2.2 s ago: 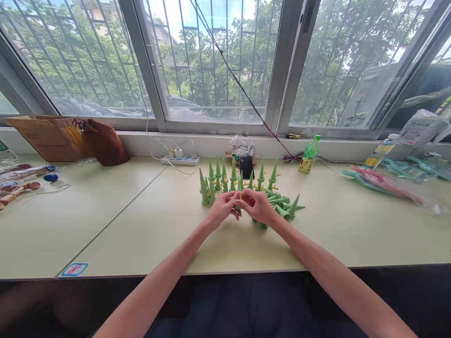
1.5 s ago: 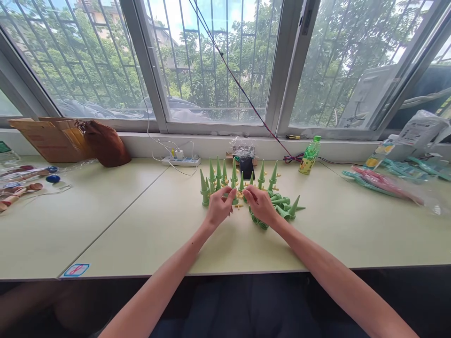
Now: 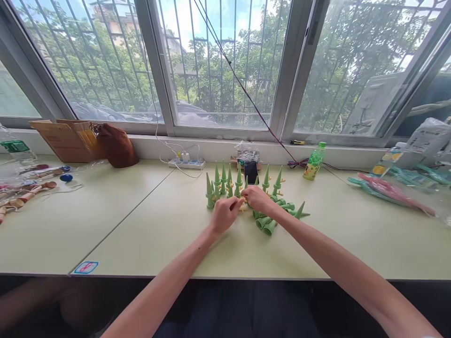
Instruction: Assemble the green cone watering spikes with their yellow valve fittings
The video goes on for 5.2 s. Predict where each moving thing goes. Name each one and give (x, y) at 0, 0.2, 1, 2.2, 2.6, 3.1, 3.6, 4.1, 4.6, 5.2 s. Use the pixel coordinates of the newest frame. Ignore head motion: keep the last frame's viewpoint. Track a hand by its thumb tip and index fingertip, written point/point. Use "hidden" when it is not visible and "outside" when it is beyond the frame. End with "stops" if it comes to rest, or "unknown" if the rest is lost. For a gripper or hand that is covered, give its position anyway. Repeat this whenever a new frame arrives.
left hand: (242, 201)/(234, 213) (247, 210)/(240, 220) (240, 199)/(237, 204) (239, 195)/(232, 205) (238, 194)/(234, 203) (239, 194)/(237, 202) (240, 195)/(238, 202) (240, 197)/(239, 202) (241, 197)/(239, 203) (241, 195)/(233, 205)
right hand: (247, 197)/(244, 202) (245, 197)/(242, 201) (246, 190)/(245, 194) (251, 193)/(249, 195) (250, 194)/(248, 196) (248, 196)/(247, 198) (245, 200)/(244, 200) (245, 199)/(245, 201) (246, 196)/(252, 207) (247, 198)/(246, 200)

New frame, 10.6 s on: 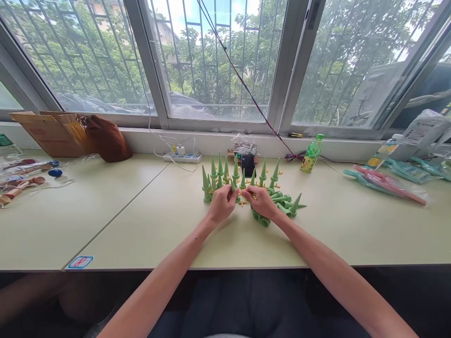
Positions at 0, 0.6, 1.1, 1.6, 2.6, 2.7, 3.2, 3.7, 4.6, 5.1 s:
left hand: (238, 190)/(230, 200) (238, 189)/(229, 199) (239, 190)/(231, 200) (239, 188)/(236, 195) (240, 189)/(238, 192) (240, 190)/(238, 192) (239, 190)/(238, 192) (240, 190)/(238, 192) (246, 200)/(245, 202) (232, 191)/(230, 195)
right hand: (242, 192)/(247, 199) (242, 193)/(243, 195) (243, 191)/(249, 199) (242, 192)/(243, 196) (241, 195)/(245, 201) (241, 195)/(245, 201) (241, 195)/(247, 202) (242, 193)/(249, 201) (251, 183)/(254, 195) (250, 183)/(252, 194)

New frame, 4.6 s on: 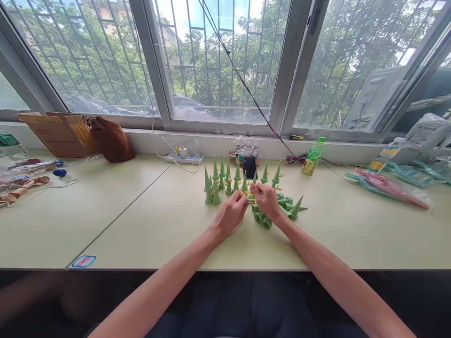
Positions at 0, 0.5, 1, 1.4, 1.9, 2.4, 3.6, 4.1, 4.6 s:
green cone watering spike: (236, 188) (230, 192) (230, 192) (229, 195) (230, 196) (223, 192) hidden hidden hidden
green cone watering spike: (216, 193) (216, 193) (216, 193) (216, 193) (216, 193) (216, 193) (220, 194) (255, 189) (239, 198)
left hand: (248, 202)/(246, 203) (233, 193)/(231, 196) (236, 195)/(231, 195) (246, 211)/(245, 215) (251, 216)/(249, 222) (250, 217)/(250, 221) (253, 218)/(244, 227) (248, 193)/(245, 190) (240, 203)/(236, 205)
right hand: (252, 184)/(255, 197) (252, 185)/(253, 196) (249, 188)/(250, 197) (238, 190)/(237, 188) (228, 189)/(233, 194) (221, 185)/(223, 190) (219, 183)/(222, 190) (257, 174)/(258, 182) (257, 184)/(257, 186)

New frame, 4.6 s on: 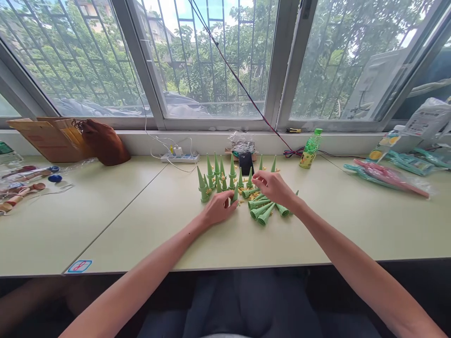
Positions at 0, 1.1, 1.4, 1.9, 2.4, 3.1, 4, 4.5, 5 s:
right hand: (253, 180)/(253, 183) (243, 189)/(242, 191) (240, 190)/(238, 193) (240, 193)/(236, 195) (241, 197)/(237, 202) (241, 198)/(240, 203) (242, 197)/(242, 203) (242, 198)/(241, 202) (240, 196)/(237, 196)

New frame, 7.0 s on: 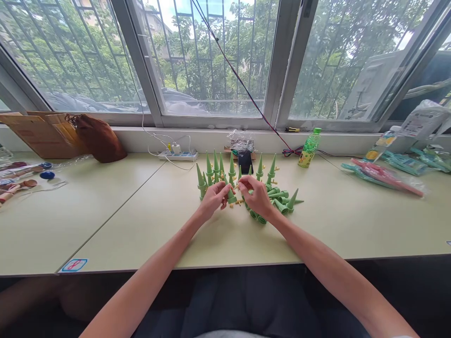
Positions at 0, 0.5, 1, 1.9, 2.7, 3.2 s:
green cone watering spike: (230, 194) (232, 195) (231, 194) (229, 193) (232, 184) (232, 184)
left hand: (233, 185)/(230, 192) (233, 186)/(235, 185) (232, 185)/(233, 185) (232, 184)/(230, 187) (240, 193)/(236, 189) (237, 192)/(232, 191)

